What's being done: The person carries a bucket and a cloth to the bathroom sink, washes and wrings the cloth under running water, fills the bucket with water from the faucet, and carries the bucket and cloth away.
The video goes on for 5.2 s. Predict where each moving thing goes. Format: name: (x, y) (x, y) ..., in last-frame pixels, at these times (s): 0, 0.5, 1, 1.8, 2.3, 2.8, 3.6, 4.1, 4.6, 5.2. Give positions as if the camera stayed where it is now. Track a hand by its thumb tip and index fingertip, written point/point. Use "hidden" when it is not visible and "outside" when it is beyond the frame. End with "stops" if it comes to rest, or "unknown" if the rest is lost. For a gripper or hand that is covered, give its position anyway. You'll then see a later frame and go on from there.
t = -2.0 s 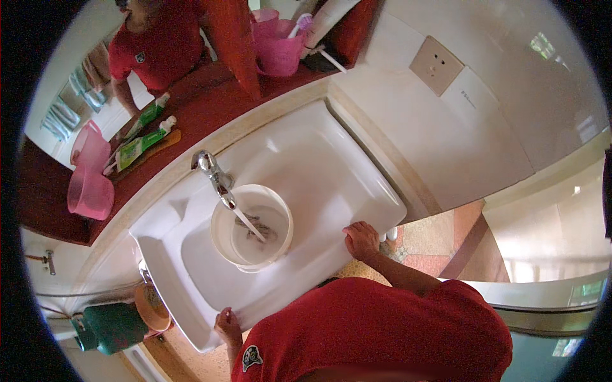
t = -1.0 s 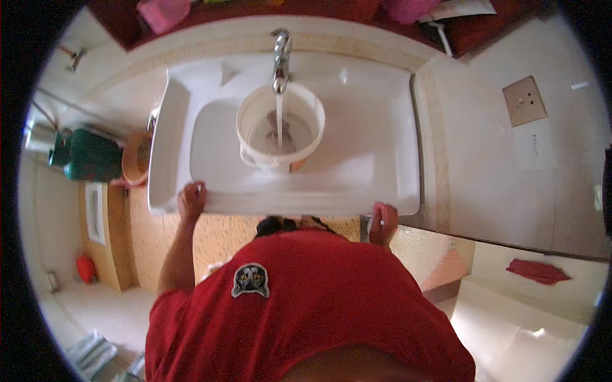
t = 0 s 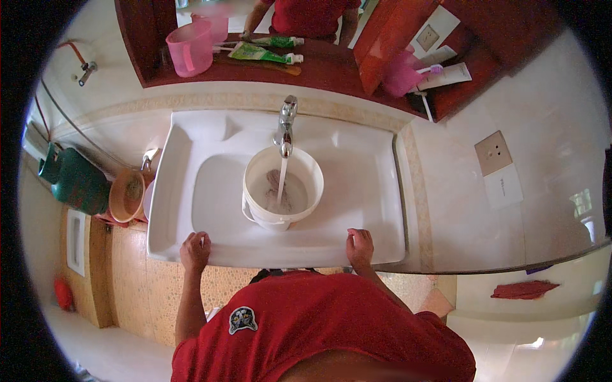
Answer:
grey cloth: (276, 187) (276, 187) (276, 187) (276, 187) (276, 187) (276, 187) (276, 187) (284, 198) (292, 209) (287, 195)
left hand: (205, 236)/(204, 236) (205, 238)/(205, 238) (205, 237)/(204, 237) (219, 190)/(220, 185) (254, 196)/(253, 192) (265, 194)/(263, 191) (282, 174)/(281, 169) (273, 178)/(274, 172) (272, 176)/(278, 184) (280, 180)/(291, 181)
right hand: (350, 235)/(351, 230) (350, 238)/(349, 234) (348, 236)/(349, 233) (457, 274)/(454, 272) (452, 272)/(448, 271) (453, 302)/(449, 302) (374, 289)/(369, 288) (278, 192)/(280, 184) (283, 203)/(289, 191) (288, 181)/(290, 177)

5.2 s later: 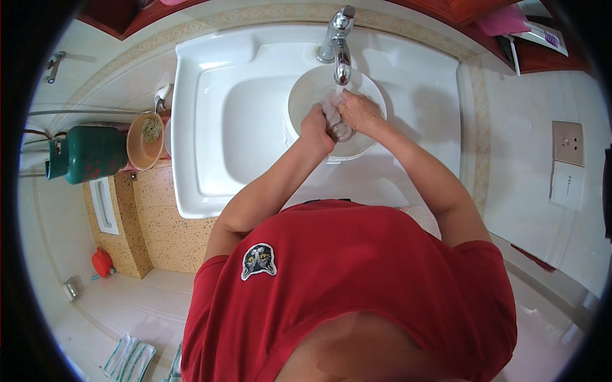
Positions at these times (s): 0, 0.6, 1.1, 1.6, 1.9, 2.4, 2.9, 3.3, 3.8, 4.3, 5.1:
grey cloth: (336, 120) (342, 137) (349, 109) (344, 141) (330, 133) (331, 126) (320, 120) (326, 128) (368, 112) (370, 108) (328, 109)
left hand: (326, 101)/(339, 102) (329, 104)/(334, 105) (323, 99)/(333, 101) (323, 104)/(319, 110) (305, 104)/(325, 113) (323, 105)/(337, 102) (312, 94)/(316, 106) (311, 105)/(334, 106) (361, 85)/(377, 101) (362, 86)/(390, 92) (352, 116)/(344, 99)
right hand: (337, 104)/(339, 98) (341, 118)/(340, 113) (358, 81)/(347, 83) (332, 121)/(334, 113) (319, 122)/(323, 124) (324, 101)/(327, 102) (333, 119)/(333, 111) (333, 143)/(338, 128) (374, 80)/(367, 83) (400, 76)/(377, 71) (325, 106)/(328, 90)

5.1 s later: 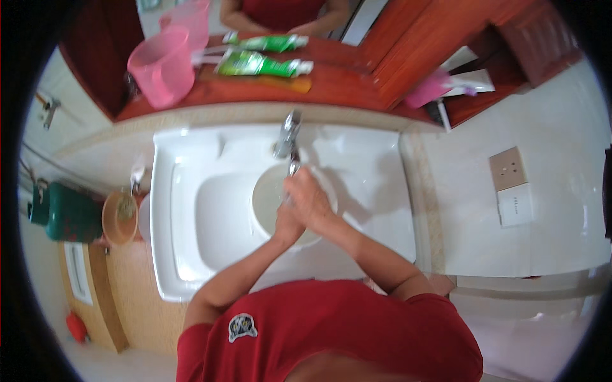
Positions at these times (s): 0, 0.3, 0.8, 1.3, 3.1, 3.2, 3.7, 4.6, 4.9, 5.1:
grey cloth: (290, 201) (312, 198) (318, 207) (298, 207) (356, 63) (356, 62) (383, 91) (393, 111) (379, 106) (369, 107)
left hand: (310, 205)/(303, 190) (316, 218)/(333, 217) (321, 215)/(331, 215) (317, 215)/(313, 213) (294, 216)/(296, 210) (295, 216)/(296, 210) (296, 216)/(298, 211) (297, 217)/(298, 214) (299, 214)/(301, 211) (299, 214)/(301, 207)
right hand: (286, 200)/(288, 185) (327, 170)/(300, 144) (317, 170)/(296, 161) (283, 181)/(276, 182) (363, 73)/(365, 57) (360, 78)/(363, 68) (367, 70)/(374, 66) (377, 78)/(386, 77) (366, 72)/(374, 69) (361, 86)/(362, 78)

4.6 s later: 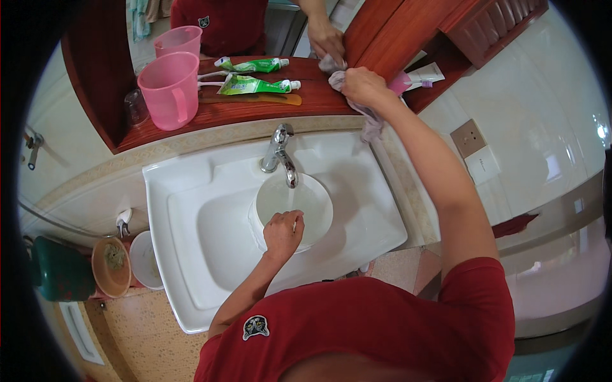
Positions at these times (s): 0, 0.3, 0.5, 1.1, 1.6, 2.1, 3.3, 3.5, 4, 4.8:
grey cloth: (363, 110) (350, 108) (344, 111) (345, 159) (348, 109) (314, 109) (275, 94) (266, 103) (323, 107) (314, 99)
left hand: (299, 218)/(299, 215) (300, 216)/(301, 212) (300, 215)/(301, 209) (297, 218)/(294, 208) (297, 224)/(291, 214) (304, 229)/(296, 217) (303, 229)/(294, 219) (301, 233)/(292, 221) stops
right hand: (347, 85)/(353, 83) (335, 81)/(340, 78) (336, 93)/(334, 87) (365, 142)/(355, 136) (371, 92)/(366, 87) (323, 87)/(320, 80) (286, 91)/(280, 79) (273, 91)/(265, 79) (338, 91)/(333, 82) (324, 83)/(317, 78)

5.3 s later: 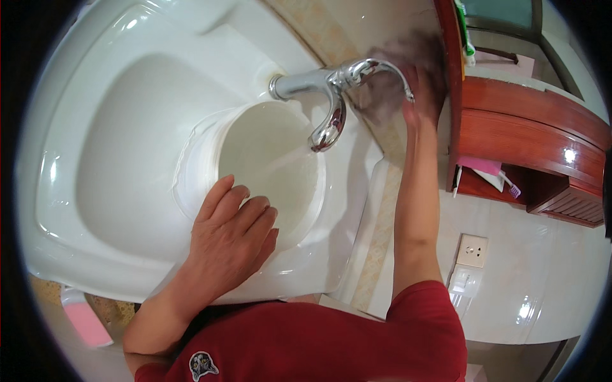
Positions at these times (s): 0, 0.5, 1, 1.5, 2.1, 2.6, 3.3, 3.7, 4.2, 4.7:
grey cloth: (396, 74) (385, 115) (405, 249) (193, 124) outside hidden hidden hidden (395, 212) (417, 175)
chrome faucet lever: (384, 68) (384, 68) (372, 78) stops
left hand: (267, 231)/(273, 213) (358, 159)/(389, 120) (360, 159)/(385, 132) (92, 172)/(97, 137) (33, 183)/(32, 169) (34, 184)/(34, 169) unknown
right hand: (417, 64)/(422, 56) (424, 130)/(430, 123) (445, 225)/(442, 206) (317, 38)/(274, 4) outside unknown

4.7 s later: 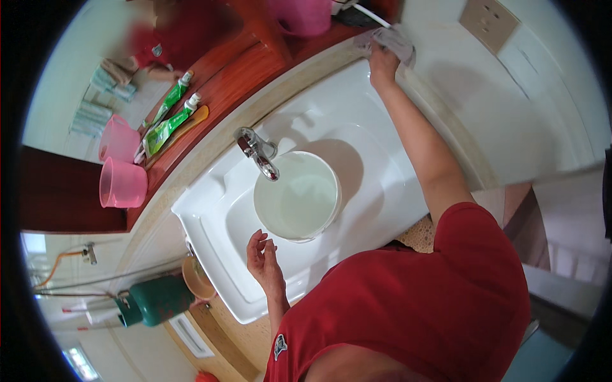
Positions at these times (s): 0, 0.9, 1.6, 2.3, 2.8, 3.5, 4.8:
grey cloth: (390, 42) hidden (367, 143) (357, 162) (355, 152) (348, 153) (344, 151)
left hand: (270, 242)/(261, 231) (267, 219)/(251, 212) (283, 210)/(274, 204) (290, 185)/(291, 182) (323, 153)/(333, 150) (280, 196)/(280, 199) (328, 145)/(335, 142)
right hand: (371, 36)/(381, 31) (365, 64)/(369, 58) (371, 135)/(361, 135) (354, 158)/(353, 162) (360, 153)/(357, 155) (351, 155)/(367, 151) (341, 159)/(339, 157)

